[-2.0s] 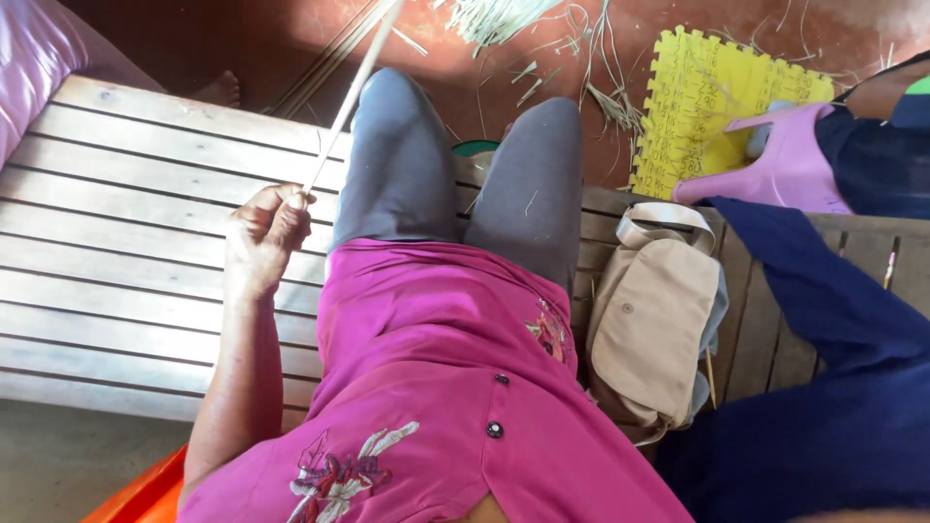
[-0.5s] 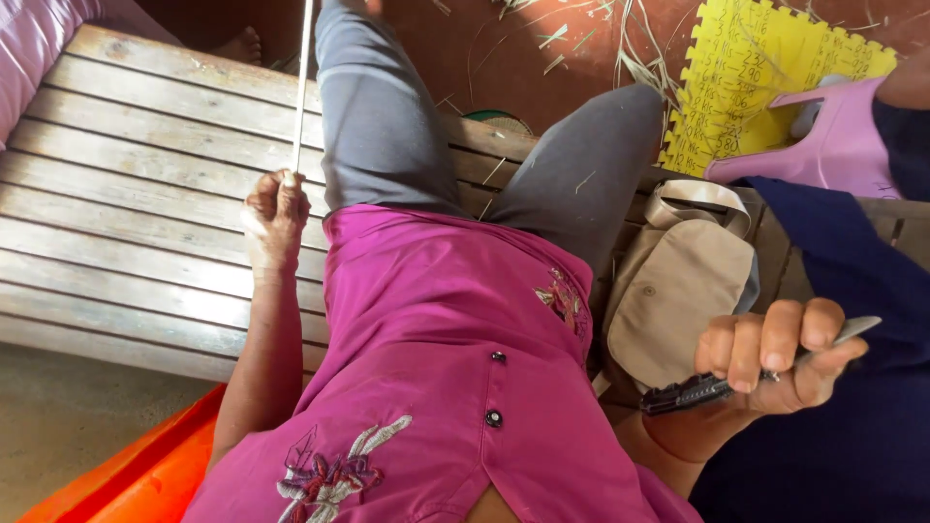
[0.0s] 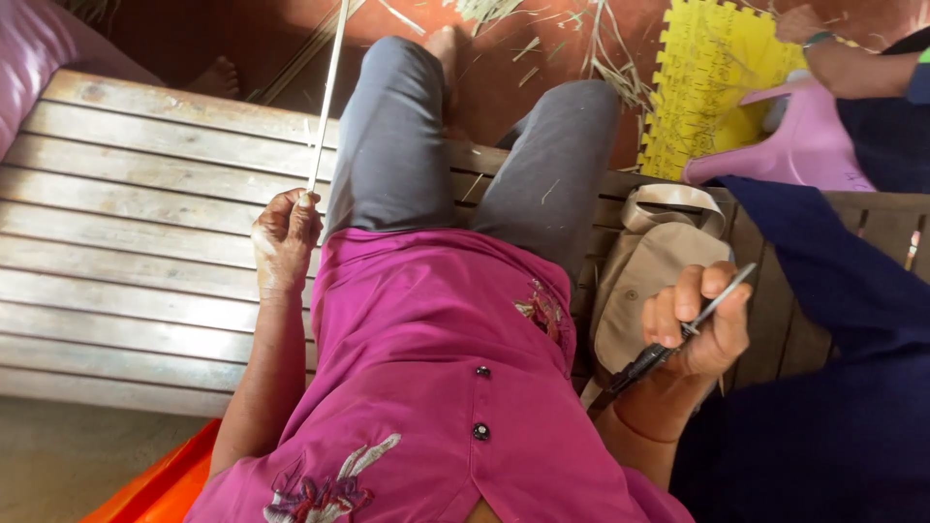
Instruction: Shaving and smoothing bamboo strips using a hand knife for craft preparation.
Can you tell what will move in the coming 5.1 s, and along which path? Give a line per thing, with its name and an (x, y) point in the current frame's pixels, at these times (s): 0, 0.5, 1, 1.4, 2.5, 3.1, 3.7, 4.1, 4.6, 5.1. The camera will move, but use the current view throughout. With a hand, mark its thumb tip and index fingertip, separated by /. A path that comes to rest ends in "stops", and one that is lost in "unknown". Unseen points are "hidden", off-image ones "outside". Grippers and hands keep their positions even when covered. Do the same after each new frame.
long pale bamboo strip: (328, 90) (332, 87) (275, 109) (316, 113) (421, 24) outside outside outside outside outside
black-handled folding knife: (683, 331) (627, 323) (625, 291) (623, 299) (756, 139) (704, 152) (700, 122) (604, 165) (546, 97) (504, 51)
left hand: (305, 197)/(315, 201) (311, 188)/(322, 190) (276, 207)/(289, 208) (300, 186)/(313, 190) (403, 65)/(404, 71) (429, 30)/(431, 34) (375, 42)/(380, 48) (406, 16)/(416, 28) (424, 47)/(430, 47) (398, 81)/(399, 79)
right hand: (744, 289)/(713, 293) (675, 253)/(654, 256) (664, 222)/(642, 228) (659, 236)/(639, 242) (840, 85)/(812, 74) (742, 107)/(725, 110) (732, 69)/(714, 77) (627, 118)/(616, 123) (528, 57)/(511, 62) (480, 0)/outside

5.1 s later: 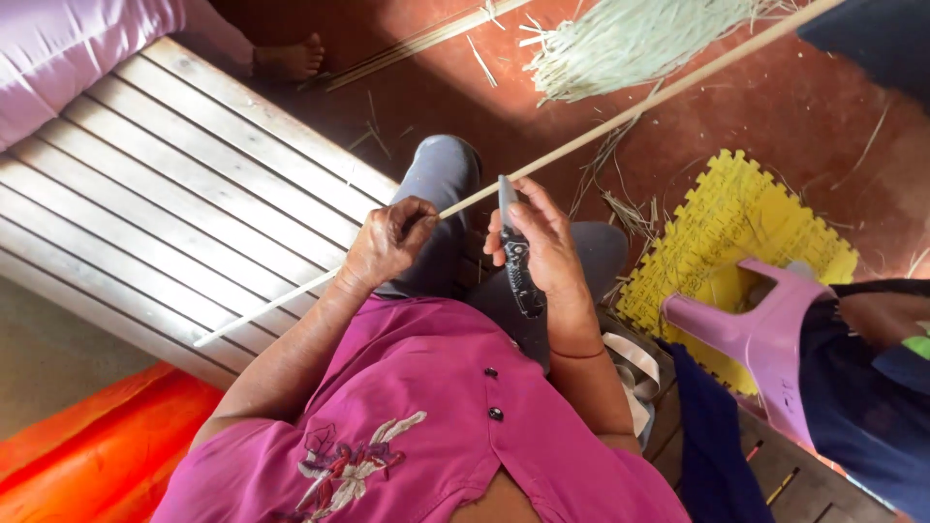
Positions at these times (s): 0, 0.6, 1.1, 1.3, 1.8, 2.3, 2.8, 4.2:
long pale bamboo strip: (545, 160) (525, 201) (518, 217) (511, 225) (478, 239) (493, 229) (480, 245) (503, 248)
black-handled folding knife: (516, 247) (463, 261) (465, 270) (474, 271) (535, 264) (480, 271) (521, 273) (494, 288)
left hand: (431, 222)/(433, 218) (436, 217)/(444, 223) (441, 233)/(441, 241) (443, 239)/(444, 242) (416, 248)/(418, 254) (452, 240)/(454, 245) (436, 253)/(437, 259) (447, 259)/(448, 266)
right hand: (512, 206)/(507, 183) (457, 229)/(446, 205) (457, 239)/(447, 219) (466, 243)/(456, 226) (528, 233)/(522, 234) (474, 247)/(463, 236) (519, 243)/(508, 237) (492, 264)/(484, 247)

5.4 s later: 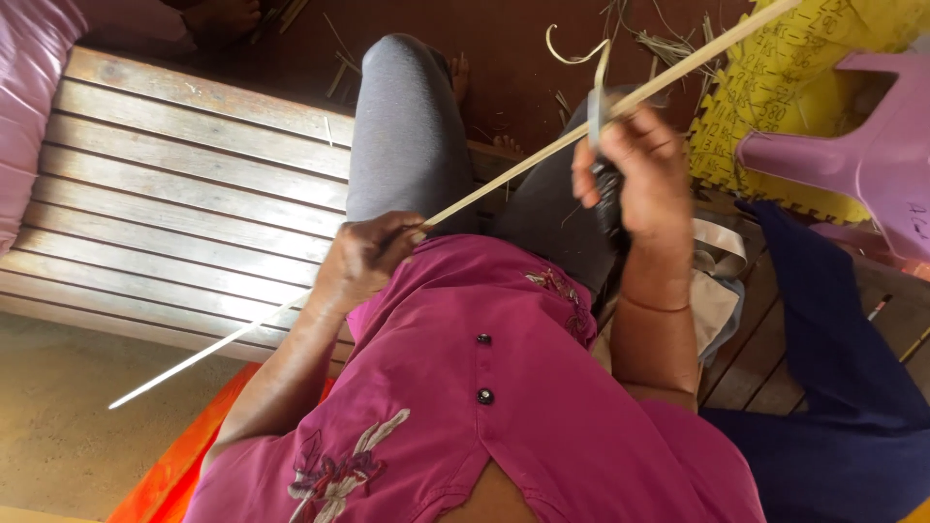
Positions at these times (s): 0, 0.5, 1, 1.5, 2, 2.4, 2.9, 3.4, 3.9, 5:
long pale bamboo strip: (472, 198) (504, 186) (472, 212) (460, 207) (422, 222) (389, 235) (370, 206) (445, 203) (446, 227) (404, 223)
black-handled folding knife: (604, 174) (508, 229) (575, 195) (622, 162) (539, 204) (592, 170) (698, 160) (497, 234) (525, 227) (733, 83)
left hand: (422, 235)/(428, 222) (446, 224)/(448, 223) (419, 246)/(420, 245) (376, 253)/(379, 250) (443, 219)/(447, 208) (405, 236)/(414, 223) (370, 216)/(379, 209) (456, 210)/(466, 212) (447, 234)/(455, 236) (402, 225)/(414, 225)
right hand: (595, 129)/(584, 131) (498, 201)/(490, 190) (563, 156)/(553, 150) (611, 118)/(599, 119) (528, 162)/(521, 159) (580, 126)/(574, 128) (693, 113)/(682, 117) (486, 212)/(467, 183) (512, 197)/(494, 173) (740, 27)/(719, 20)

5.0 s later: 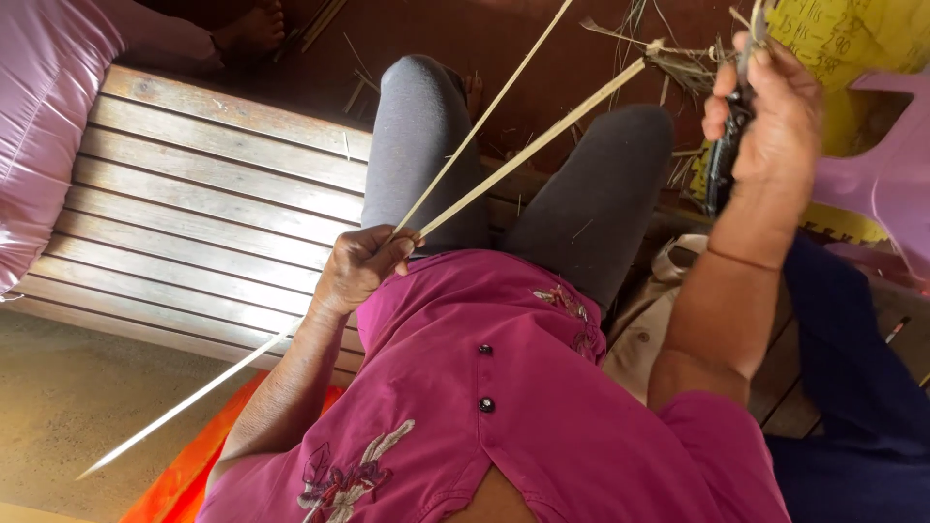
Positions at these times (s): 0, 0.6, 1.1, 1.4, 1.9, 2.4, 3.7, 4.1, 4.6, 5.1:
long pale bamboo strip: (414, 238) (482, 216) (479, 234) (480, 235) (458, 240) (438, 240) (458, 236) (426, 246) (380, 227) (499, 196)
black-handled folding knife: (737, 110) (524, 252) (568, 238) (597, 225) (650, 199) (681, 182) (568, 227) (638, 189) (742, 166) (521, 256)
left hand: (412, 241)/(424, 241) (481, 226)/(492, 211) (477, 236)/(491, 223) (474, 242)/(488, 225) (456, 246)/(470, 227) (441, 245)/(457, 227) (467, 241)/(470, 237) (434, 252)/(435, 251) (387, 232)/(394, 221) (478, 211)/(484, 212)
right hand: (744, 57)/(722, 51) (512, 226)/(496, 198) (563, 207)/(550, 187) (590, 193)/(574, 174) (648, 160)/(636, 139) (679, 138)/(667, 127) (565, 193)/(554, 195) (636, 153)/(629, 149) (755, 115)/(740, 110) (514, 233)/(498, 187)

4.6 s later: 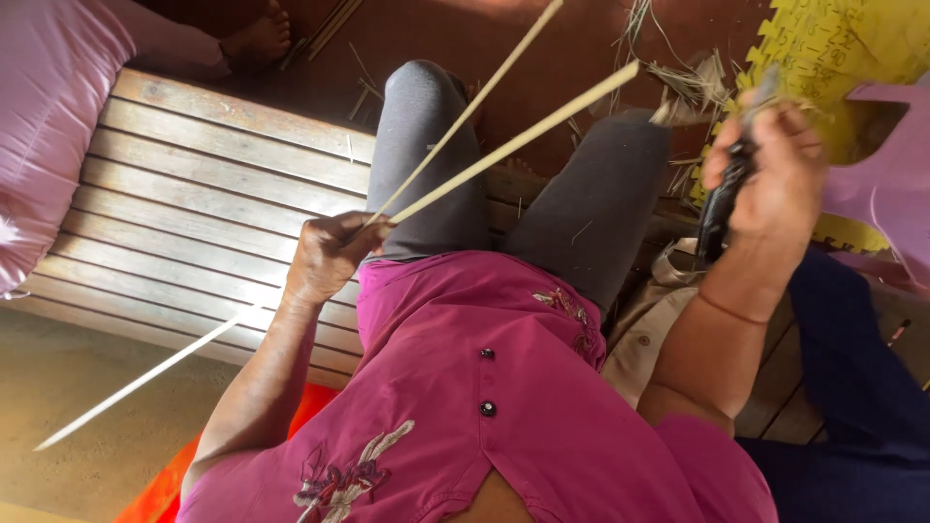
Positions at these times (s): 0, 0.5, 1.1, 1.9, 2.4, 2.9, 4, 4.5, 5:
long pale bamboo strip: (381, 227) (497, 195) (472, 251) (441, 255) (475, 245) (461, 258) (451, 232) (450, 245) (426, 250)
black-handled folding knife: (735, 166) (519, 253) (595, 258) (776, 207) (540, 263) (608, 237) (543, 251) (573, 227) (656, 193)
left hand: (387, 231)/(395, 220) (476, 210)/(483, 211) (451, 256)/(462, 256) (431, 256)/(445, 264) (455, 249)/(466, 257) (445, 260)/(456, 258) (437, 236)/(447, 248) (445, 249)/(448, 257) (424, 252)/(426, 260)
right hand: (747, 116)/(732, 111) (512, 231)/(496, 185) (595, 225)/(575, 193) (813, 179)/(799, 145) (533, 233)/(517, 210) (610, 200)/(589, 191) (539, 223)/(518, 187) (570, 194)/(553, 188) (662, 151)/(646, 133)

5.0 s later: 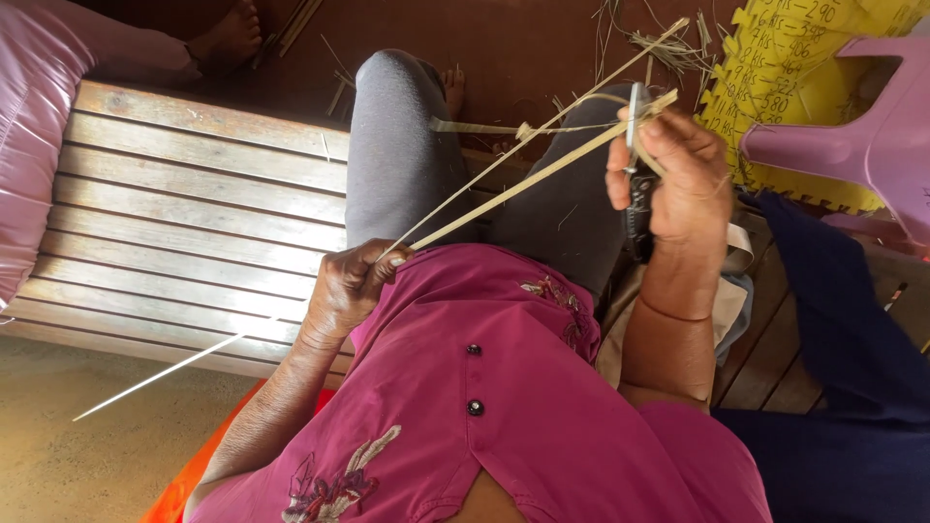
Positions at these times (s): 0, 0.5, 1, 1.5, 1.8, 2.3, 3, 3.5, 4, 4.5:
long pale bamboo strip: (407, 250) (432, 217) (430, 247) (385, 212) (394, 189) (469, 195) (427, 161) (446, 163) (449, 154) (486, 164)
black-handled folding knife: (639, 174) (546, 224) (568, 217) (625, 195) (574, 214) (491, 220) (585, 220) (606, 224) (635, 229) (590, 220)
left hand: (405, 252)/(409, 260) (415, 223)/(425, 240) (423, 248)/(425, 267) (380, 219)/(390, 235) (387, 197)/(398, 211) (457, 194)/(473, 182) (424, 163)/(429, 173) (449, 182)/(438, 142) (441, 171)/(445, 154) (476, 177)/(477, 175)
right hand: (643, 130)/(626, 112) (548, 198)/(529, 154) (564, 187)/(548, 176) (636, 149)/(642, 132) (593, 179)/(582, 183) (493, 216)/(485, 223) (579, 222)/(602, 164) (605, 201)/(604, 195) (636, 204)/(619, 209) (578, 183)/(579, 160)

